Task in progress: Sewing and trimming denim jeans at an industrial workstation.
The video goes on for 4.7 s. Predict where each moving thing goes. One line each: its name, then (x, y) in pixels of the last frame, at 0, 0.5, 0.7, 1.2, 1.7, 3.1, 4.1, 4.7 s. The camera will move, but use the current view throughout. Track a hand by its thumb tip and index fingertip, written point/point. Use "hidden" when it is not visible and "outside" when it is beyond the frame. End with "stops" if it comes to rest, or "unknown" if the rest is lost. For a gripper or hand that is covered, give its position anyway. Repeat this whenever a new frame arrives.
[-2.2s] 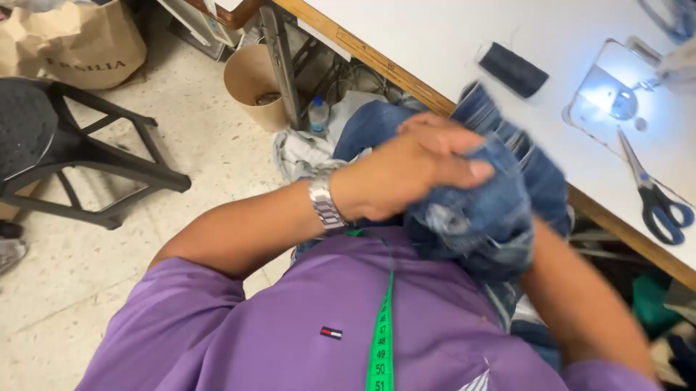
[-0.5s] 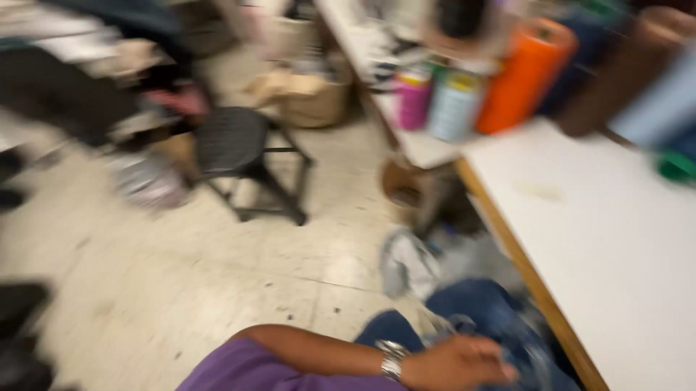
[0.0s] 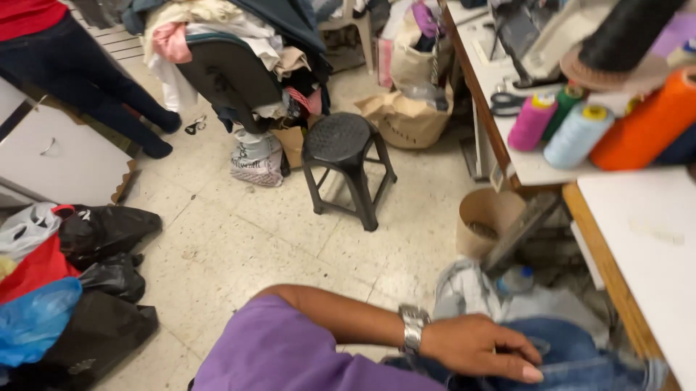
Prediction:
blue denim jeans: (555, 358) outside outside outside outside outside outside outside
left hand: (528, 369)/(539, 367) (547, 372)/(552, 379) (569, 389)/(586, 387) outside outside outside outside outside

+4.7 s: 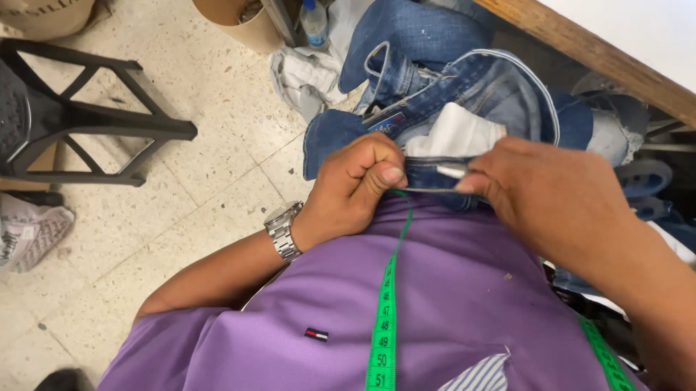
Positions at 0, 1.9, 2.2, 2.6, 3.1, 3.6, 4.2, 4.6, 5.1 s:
blue denim jeans: (451, 119) hidden outside (591, 219) (528, 59) outside outside outside outside
small metal thread snips: (455, 172) hidden hidden hidden hidden hidden hidden hidden outside

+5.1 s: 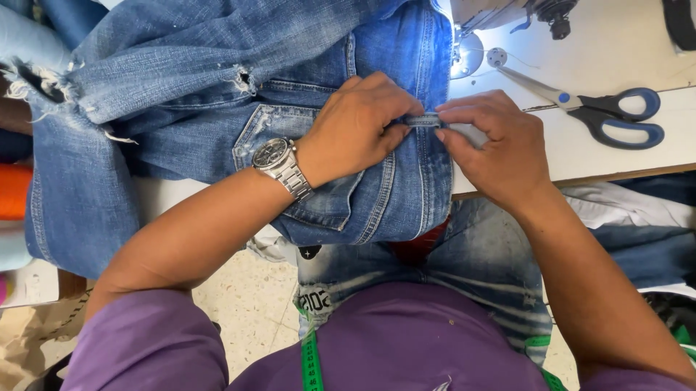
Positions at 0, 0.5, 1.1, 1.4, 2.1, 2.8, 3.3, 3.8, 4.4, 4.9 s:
blue denim jeans: (245, 114) (247, 111) (251, 101) (251, 101) (253, 100) (246, 103) (232, 105) (236, 107) (261, 81) (271, 74)
small metal thread snips: (468, 133) (473, 137) (463, 159) (458, 170) hidden hidden hidden hidden hidden hidden
left hand: (403, 129)/(417, 116) (392, 130)/(428, 112) (431, 127)/(432, 122) (429, 128)/(438, 122) (409, 128)/(430, 129) (412, 108)/(426, 103) (400, 102)/(429, 100) (417, 90)/(432, 91) (432, 73)/(436, 68) (434, 66)/(436, 65)
right hand: (438, 131)/(440, 120) (448, 126)/(443, 121) (462, 152)/(448, 131) (455, 195)/(442, 168) (457, 161)/(446, 165) (440, 71)/(467, 50) (481, 65)/(474, 67) (508, 3)/outside (467, 114)/(450, 91) (473, 118)/(454, 94)

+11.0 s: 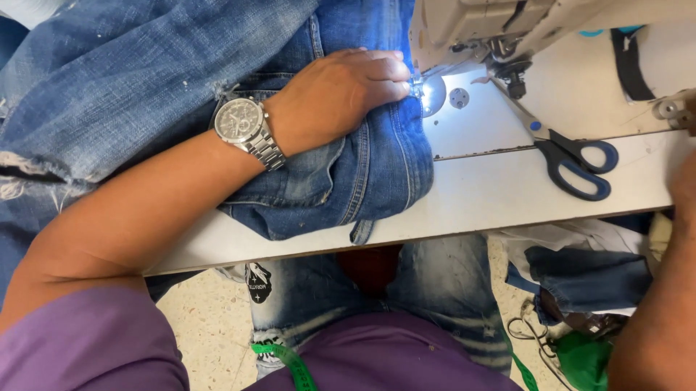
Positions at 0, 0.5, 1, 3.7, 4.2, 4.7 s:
blue denim jeans: (212, 103) (186, 110) (188, 115) (178, 99) (181, 104) (169, 109)
left hand: (379, 96)/(406, 101) (368, 85)/(397, 99) (376, 88)/(390, 104) (386, 95)/(391, 85) (404, 138)/(393, 72) (378, 129)/(396, 75)

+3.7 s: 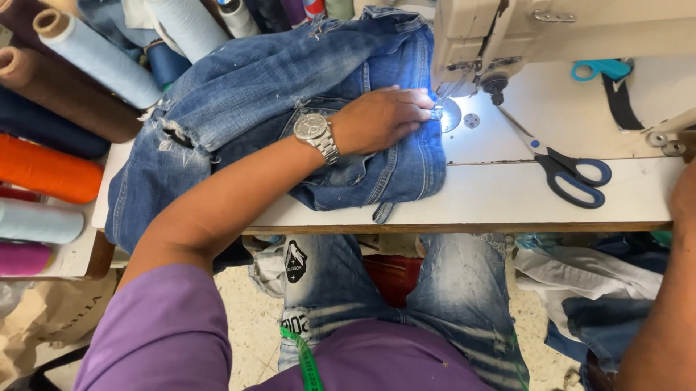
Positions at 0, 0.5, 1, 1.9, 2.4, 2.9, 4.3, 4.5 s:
blue denim jeans: (272, 119) (275, 121) (267, 124) (242, 141) (250, 144) (251, 141) (244, 143) (244, 144)
small metal thread snips: hidden hidden hidden (489, 149) (462, 143) (438, 128) (451, 141) (470, 147)
left hand: (424, 128)/(429, 121) (436, 160)/(431, 111) (415, 151)/(433, 113) (411, 150)/(402, 139) (417, 144)/(415, 97) (424, 153)/(401, 110) (440, 113)/(418, 121) (436, 110)/(429, 119)

